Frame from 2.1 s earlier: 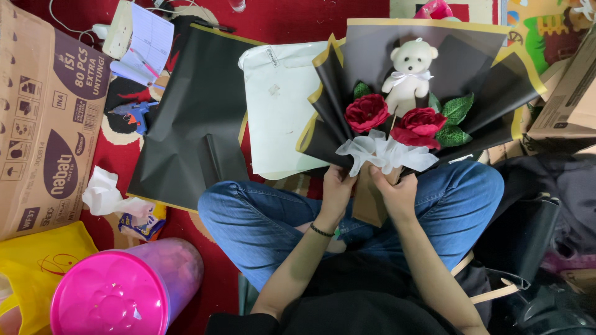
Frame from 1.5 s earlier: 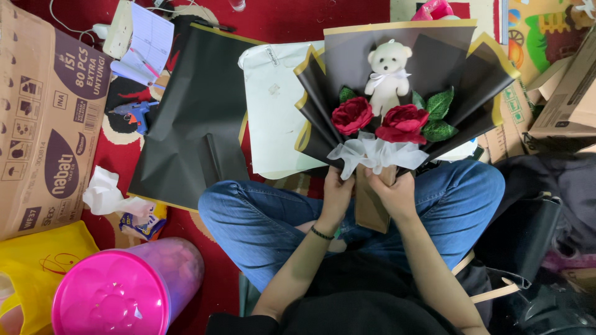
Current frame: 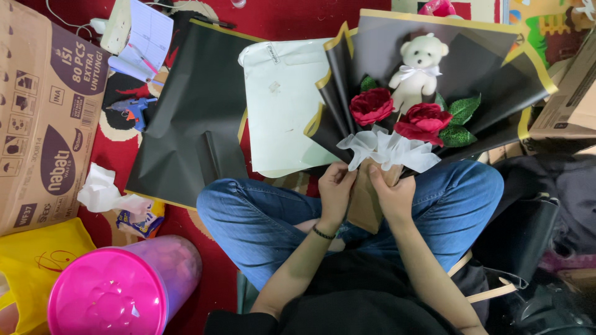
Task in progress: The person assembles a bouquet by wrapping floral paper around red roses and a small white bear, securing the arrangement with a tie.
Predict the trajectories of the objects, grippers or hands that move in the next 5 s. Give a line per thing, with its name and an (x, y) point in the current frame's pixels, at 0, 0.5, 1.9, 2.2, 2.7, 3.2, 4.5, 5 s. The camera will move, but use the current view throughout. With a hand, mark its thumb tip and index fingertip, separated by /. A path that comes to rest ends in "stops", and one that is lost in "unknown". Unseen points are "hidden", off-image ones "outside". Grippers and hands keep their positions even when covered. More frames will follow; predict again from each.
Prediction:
rose and teddy bear bouquet in black gold-edged paper: (405, 107) (406, 110) (407, 97) (411, 100) (419, 108) (422, 109) (409, 98) (405, 85)
left hand: (355, 169)/(355, 168) (353, 169)/(353, 167) (382, 193)/(348, 157) (380, 196)/(350, 158) (383, 200)/(354, 161) (383, 197)/(354, 163) (383, 185)/(352, 158) (375, 182)/(363, 152)
right hand: (372, 174)/(388, 161) (365, 176)/(381, 164) (433, 161)/(389, 141) (431, 150)/(391, 134) (425, 140)/(392, 130) (420, 143)/(391, 137) (369, 169)/(379, 153) (379, 161)/(393, 154)

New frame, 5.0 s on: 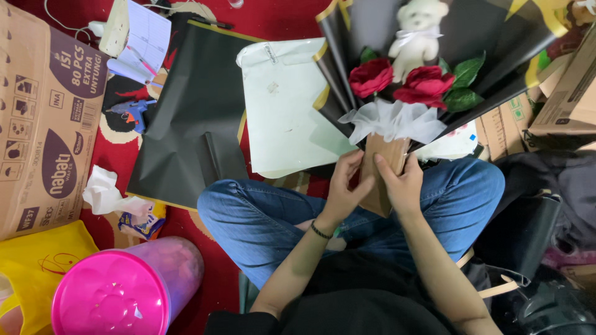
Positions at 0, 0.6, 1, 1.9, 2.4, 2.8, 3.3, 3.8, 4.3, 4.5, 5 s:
rose and teddy bear bouquet in black gold-edged paper: (404, 82) (399, 85) (398, 85) (401, 85) (399, 92) (400, 97) (402, 97) (402, 97) (393, 96) stops
left hand: (375, 180)/(363, 151) (356, 155)/(359, 154) (360, 152)/(359, 151) (369, 164)/(347, 146) (376, 167)/(366, 148) (372, 171)/(363, 157) (368, 169)/(360, 156) (368, 168)/(359, 153) (366, 168)/(355, 152) (368, 169)/(358, 154) (351, 164)/(355, 156)
right hand: (379, 159)/(394, 152) (376, 162)/(391, 159) (375, 161)/(390, 157) (376, 162)/(392, 155) (377, 163)/(393, 158) (372, 163)/(384, 157) (369, 166)/(383, 158) stops

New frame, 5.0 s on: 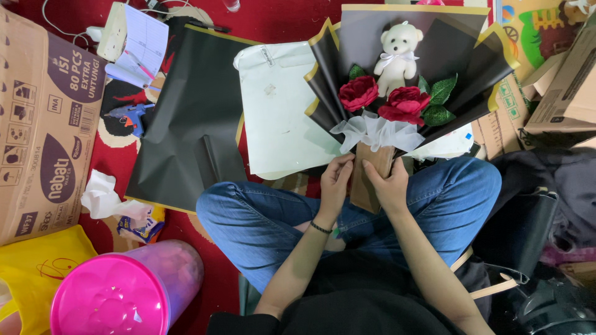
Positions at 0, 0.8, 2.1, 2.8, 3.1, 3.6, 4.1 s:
rose and teddy bear bouquet in black gold-edged paper: (389, 96) (386, 100) (399, 89) (388, 91) (389, 90) (394, 89) (392, 82)
left hand: (348, 163)/(352, 155) (343, 147)/(350, 146) (364, 173)/(352, 156) (347, 159)/(346, 153) (351, 158)/(348, 152) (364, 164)/(355, 156) (367, 175)/(352, 155)

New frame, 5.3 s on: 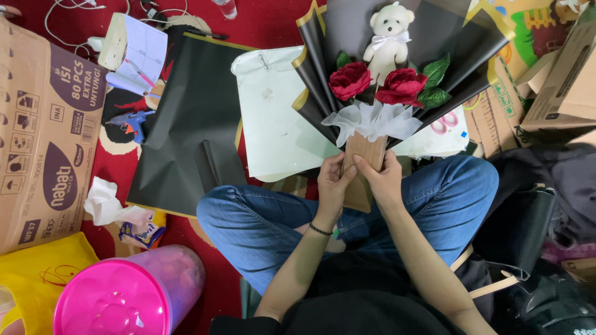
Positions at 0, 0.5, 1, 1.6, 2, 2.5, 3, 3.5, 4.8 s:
rose and teddy bear bouquet in black gold-edged paper: (380, 84) (360, 82) (370, 91) (360, 84) (350, 79) (338, 74) (222, 124) (218, 126) (233, 129)
strip of clear tape: hidden hidden hidden hidden (453, 78) (442, 82) (394, 150) (340, 177) hidden
left hand: (355, 168)/(345, 155) (343, 163)/(332, 152) (343, 169)/(336, 159) (339, 165)/(331, 155) (337, 163)/(330, 152) (335, 164)/(328, 153) (301, 186)/(324, 180) (304, 194)/(327, 187) (312, 185)/(327, 175)
right hand: (354, 158)/(370, 157) (453, 125)/(436, 125) (480, 64)/(471, 65) (457, 63)/(461, 66) (467, 82)/(471, 86) (453, 86)/(451, 90) (393, 139)/(395, 137) (346, 184)/(340, 188) (355, 188)/(345, 169)

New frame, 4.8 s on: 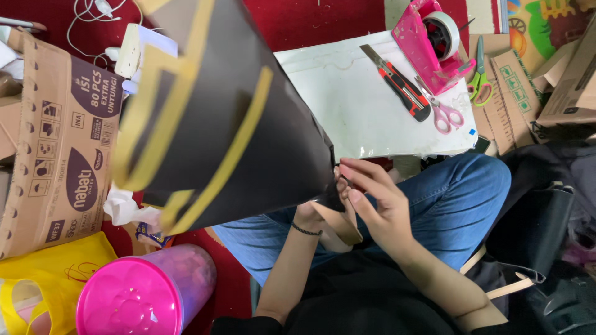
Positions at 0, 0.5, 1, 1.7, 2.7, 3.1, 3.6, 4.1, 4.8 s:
rose and teddy bear bouquet in black gold-edged paper: (237, 130) (387, 90) (349, 73) (325, 67) (326, 63) (329, 62) (331, 65) (342, 71) (343, 73)
strip of clear tape: hidden hidden hidden hidden (455, 78) (443, 93) (436, 85) (330, 156) (314, 136)
left hand: (317, 184)/(331, 174) (354, 171)/(337, 164) (326, 160)/(312, 149) (301, 150)/(292, 138) (304, 147)/(294, 135) (305, 145)/(295, 134) (306, 143)/(298, 133) (315, 146)/(310, 137) (315, 146)/(313, 139)
right hand: (352, 187)/(342, 168) (353, 168)/(365, 156) (417, 126)/(424, 115) (453, 54)/(459, 64) (471, 80)/(475, 86) (459, 82)/(463, 90) (458, 84)/(458, 88) (333, 158)/(332, 158) (313, 138)/(319, 139)

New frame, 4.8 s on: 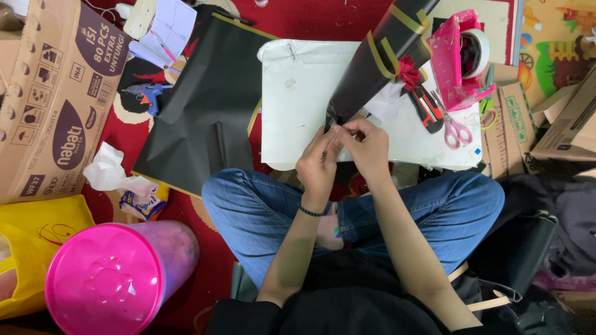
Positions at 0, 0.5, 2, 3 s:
left hand: (335, 139)/(335, 130) (337, 142)/(335, 136) (335, 141)/(333, 125) (333, 141)/(323, 124)

